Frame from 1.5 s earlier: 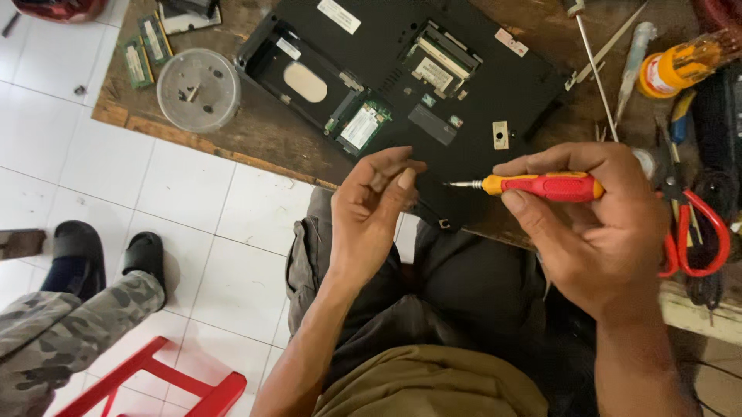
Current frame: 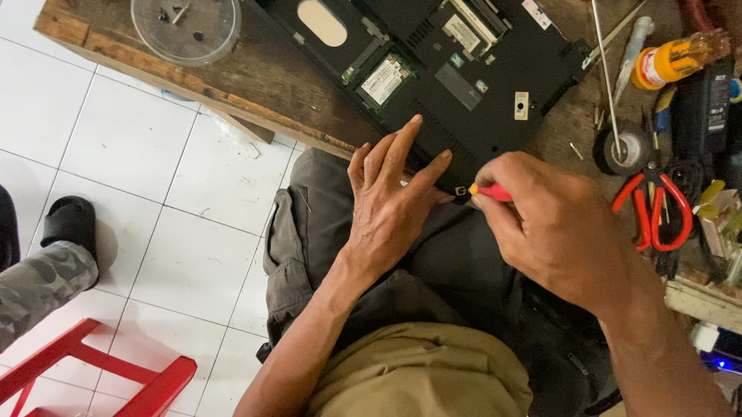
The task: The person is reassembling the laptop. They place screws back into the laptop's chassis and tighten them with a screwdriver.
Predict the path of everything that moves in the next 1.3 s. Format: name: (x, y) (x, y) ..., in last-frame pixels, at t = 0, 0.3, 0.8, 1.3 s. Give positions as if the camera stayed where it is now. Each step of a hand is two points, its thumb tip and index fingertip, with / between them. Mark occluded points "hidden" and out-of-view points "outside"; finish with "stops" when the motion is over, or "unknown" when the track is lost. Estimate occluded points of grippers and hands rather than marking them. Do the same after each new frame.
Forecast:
red and yellow screwdriver: (493, 192) (503, 184) (512, 184) (509, 189)
left hand: (443, 190)/(449, 165) (474, 205)/(467, 176) (481, 208)/(494, 181) (482, 208)/(504, 191)
right hand: (481, 202)/(490, 201) (464, 205)/(517, 186) (487, 199)/(555, 215) (484, 214)/(510, 164)

